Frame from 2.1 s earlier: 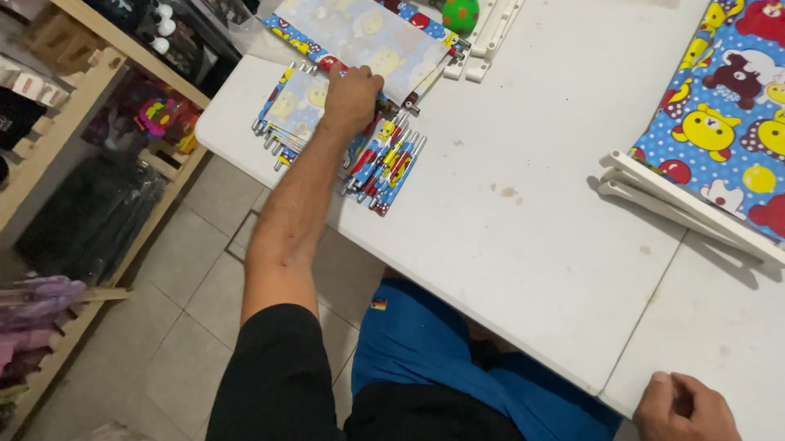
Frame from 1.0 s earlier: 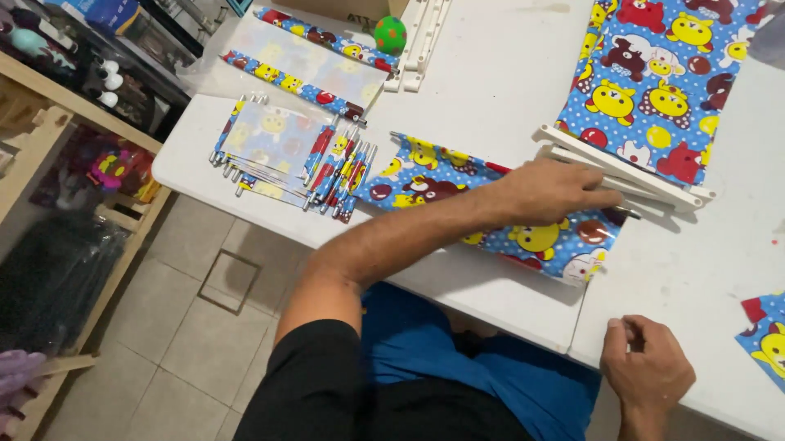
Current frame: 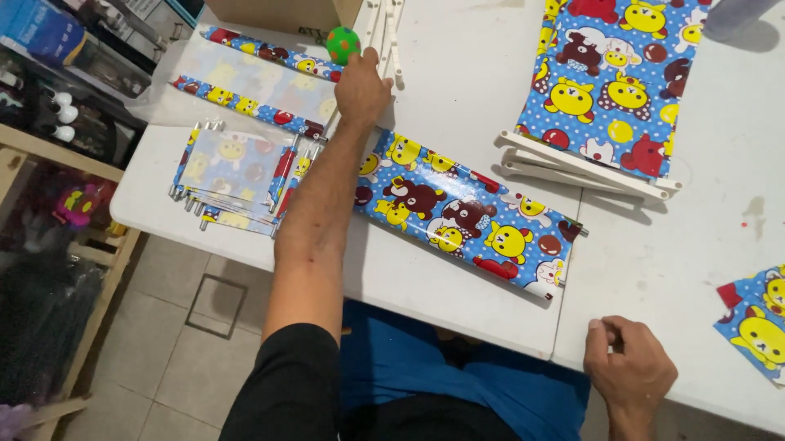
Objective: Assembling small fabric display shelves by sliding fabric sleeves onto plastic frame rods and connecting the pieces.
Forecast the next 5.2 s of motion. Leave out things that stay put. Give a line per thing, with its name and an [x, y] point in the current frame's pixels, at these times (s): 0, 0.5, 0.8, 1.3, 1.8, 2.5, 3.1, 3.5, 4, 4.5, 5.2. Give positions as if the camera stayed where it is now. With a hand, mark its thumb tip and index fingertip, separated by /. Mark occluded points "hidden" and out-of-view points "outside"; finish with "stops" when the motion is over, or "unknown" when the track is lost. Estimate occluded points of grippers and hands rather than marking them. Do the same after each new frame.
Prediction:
blue bear-print fabric panel with rods: [464, 214] [464, 214] [464, 214] [464, 214] [464, 214] [445, 239] [440, 245] [442, 249] [447, 252] [443, 254] [447, 258]
white plastic side bar: [394, 39] [410, 45] [419, 80] [478, 240] [572, 267] [600, 261] [631, 306] [637, 317] [603, 327] [587, 329] [579, 312]
left hand: [392, 80]/[378, 62] [419, 90]/[403, 82] [407, 103]/[408, 116] [465, 344]/[467, 325] [337, 218]/[341, 189] [352, 242]/[342, 217] [548, 226]/[554, 214] [558, 236]/[554, 227] [572, 249]/[563, 243] [570, 249]/[558, 245] [575, 229]/[569, 233]
right hand: [599, 323]/[606, 326] [598, 323]/[602, 326] [597, 321]/[603, 323] [495, 306]/[501, 257] [555, 310]/[569, 303] [583, 300]/[596, 283] [651, 314]/[628, 292] [660, 307]/[636, 281] [621, 283]/[613, 250] [597, 285]/[605, 247] [579, 279]/[612, 234]

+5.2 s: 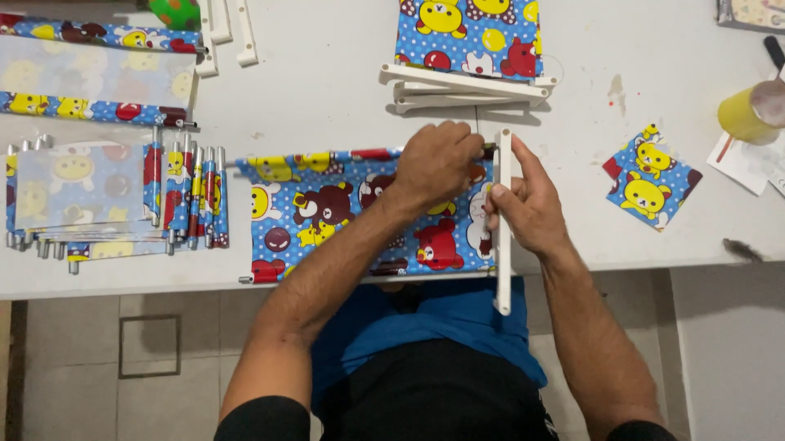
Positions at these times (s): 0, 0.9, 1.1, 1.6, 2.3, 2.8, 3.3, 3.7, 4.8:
blue bear-print fabric panel with rods: [370, 214] [375, 208] [378, 211] [375, 209] [374, 206] [374, 207] [377, 211] [376, 210] [384, 205]
white plastic side bar: [504, 222] [515, 197] [507, 181] [506, 182] [506, 184] [504, 186] [513, 196] [513, 199] [518, 202]
left hand: [479, 145]/[475, 151] [503, 258]/[502, 255] [504, 251]/[502, 248] [503, 247]/[497, 252] [509, 250]/[499, 254] [491, 154]/[487, 137] [488, 138]/[485, 134] [497, 137]/[497, 138] [515, 141]/[515, 136]
right hand: [495, 191]/[512, 139] [511, 281]/[525, 219] [516, 264]/[526, 219] [513, 269]/[522, 225] [507, 270]/[518, 233] [513, 192]/[526, 172] [510, 175]/[518, 116] [507, 174]/[513, 117] [512, 176]/[531, 115]

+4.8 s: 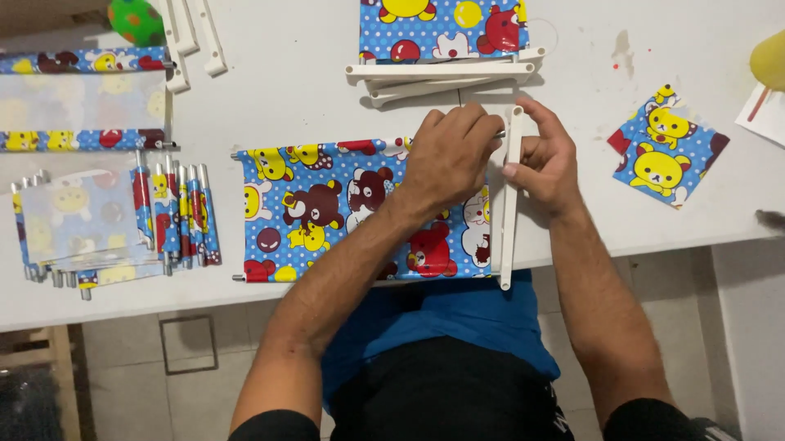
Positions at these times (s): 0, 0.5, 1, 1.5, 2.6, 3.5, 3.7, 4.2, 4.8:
blue bear-print fabric panel with rods: [368, 211] [380, 207] [381, 210] [377, 217] [366, 213] [355, 196] [362, 200] [323, 165] [444, 194]
white plastic side bar: [510, 198] [523, 192] [525, 195] [521, 193] [506, 201] [498, 195] [495, 196] [492, 205] [278, 261]
left hand: [497, 136]/[499, 129] [502, 155]/[508, 146] [498, 138]/[507, 128] [493, 138]/[495, 129] [484, 134]/[491, 133] [458, 133]/[452, 135] [448, 200]/[445, 176] [375, 272]/[373, 250] [330, 147]/[354, 133]
right hand: [502, 172]/[520, 100] [520, 190]/[542, 99] [523, 175]/[529, 96] [519, 167]/[521, 88] [504, 164]/[508, 105] [498, 157]/[502, 101] [495, 156]/[506, 99] [504, 178]/[527, 98] [438, 289]/[416, 283]

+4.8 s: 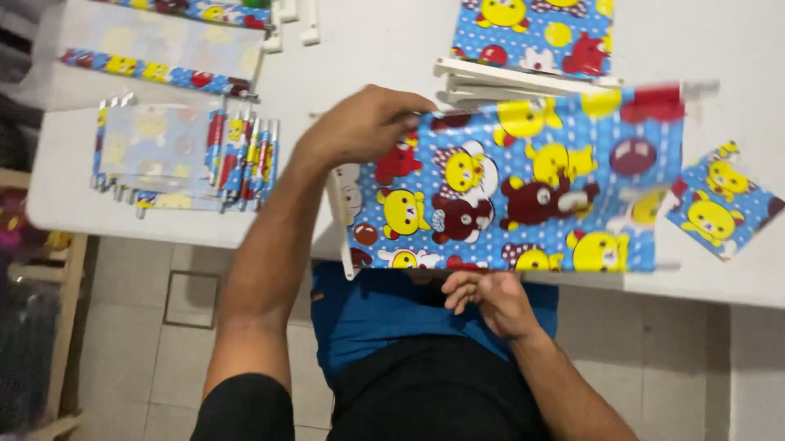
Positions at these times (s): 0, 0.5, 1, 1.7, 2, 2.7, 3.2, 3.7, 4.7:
blue bear-print fabric panel with rods: [503, 190] [476, 193] [471, 187] [471, 187] [463, 192] [457, 189] [458, 188] [466, 196] [452, 179]
white plastic side bar: [340, 214] [335, 198] [347, 160] [347, 160] [347, 160] [347, 160] [347, 160] [348, 174] [336, 161]
white plastic side bar: [310, 21] [310, 21] [317, 10] [622, 252] [686, 270] [653, 219] [639, 223] [636, 222] [608, 198]
left hand: [414, 120]/[436, 114] [393, 104]/[391, 93] [341, 54]/[323, 41] [533, 309]/[534, 295] [602, 175]/[608, 166] [619, 140]/[608, 147] [621, 139]/[612, 155] [627, 140]/[621, 157] [589, 258]/[583, 257]
right hand: [479, 279]/[454, 271] [455, 273]/[429, 261] [443, 308]/[422, 281] [646, 236]/[657, 192] [704, 219]/[709, 188] [655, 179]/[657, 140] [644, 182]/[644, 140] [638, 182]/[646, 138] [595, 266]/[632, 212]

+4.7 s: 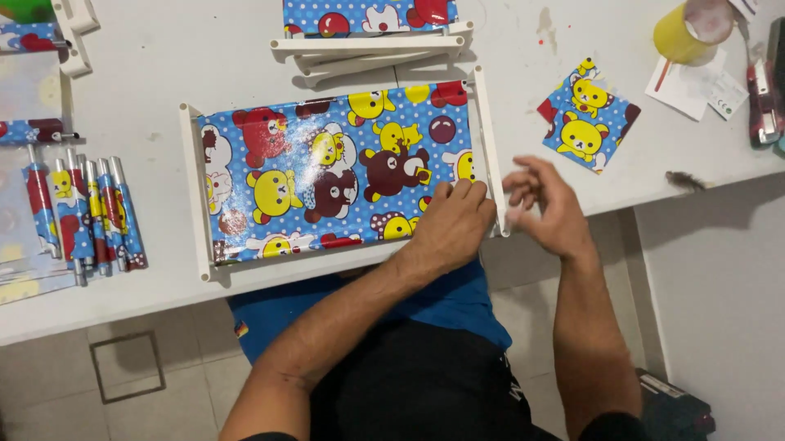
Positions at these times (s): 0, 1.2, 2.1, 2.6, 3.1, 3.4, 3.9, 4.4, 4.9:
blue bear-print fabric panel with rods: [340, 172] [339, 173] [342, 172] [340, 160] [355, 161] [351, 164] [350, 170] [348, 168] [320, 141]
white plastic side bar: [195, 192] [194, 198] [199, 200] [195, 177] [191, 173] [194, 182] [203, 194] [194, 191] [93, 176]
white plastic side bar: [491, 152] [488, 142] [491, 138] [490, 138] [496, 138] [499, 137] [493, 142] [494, 138] [555, 82]
left hand: [488, 216]/[484, 215] [494, 210]/[488, 209] [496, 206]/[493, 208] [499, 209]/[490, 206] [191, 195]/[169, 172] [153, 217]/[185, 155] [177, 229]/[191, 171] [182, 236]/[171, 175] [32, 148]/outside
right hand: [495, 222]/[515, 159] [501, 222]/[509, 190] [505, 218]/[509, 189] [494, 218]/[504, 193] [518, 182]/[534, 153] [519, 147]/[502, 126] [488, 129]/[477, 125] [498, 165]/[500, 121] [522, 100]/outside

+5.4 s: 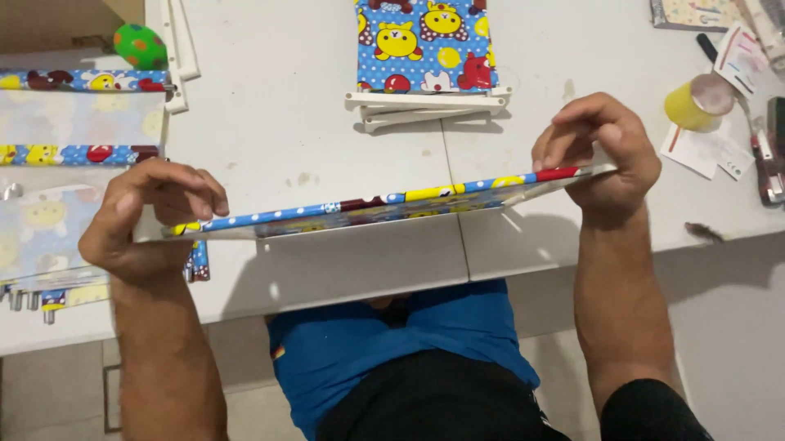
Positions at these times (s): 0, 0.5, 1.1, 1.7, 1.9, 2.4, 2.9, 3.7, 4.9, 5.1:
blue bear-print fabric panel with rods: [386, 208] [397, 224] [407, 222] [399, 202] [412, 179] outside outside stops
blue bear-print fabric panel with rods: [76, 119] [76, 119] [76, 119] [76, 119] [76, 119] [76, 119] [76, 119] [19, 124] [266, 268] [341, 217]
white plastic side bar: [166, 230] [184, 251] [192, 251] [206, 215] [239, 188] hidden hidden outside hidden hidden
white plastic side bar: [589, 172] [611, 187] [616, 185] [590, 174] [580, 161] [492, 70] [432, 82] stops
left hand: [131, 200]/[195, 184] [220, 253]/[174, 219] [213, 249]/[206, 212] [205, 223]/[241, 207] [192, 203]/[244, 198] [309, 239]/[303, 231] [310, 240]/[304, 231] [115, 160]/[117, 144] [367, 180]/[402, 136] [403, 151]/[439, 128]
right hand: [611, 134]/[562, 122] [604, 162]/[537, 149] [622, 158]/[556, 149] [593, 197]/[553, 180] [564, 192]/[545, 189] [462, 64]/[470, 51] [437, 107]/[428, 104] [485, 228]/[492, 220] [476, 249]/[491, 205] [479, 244]/[485, 206]

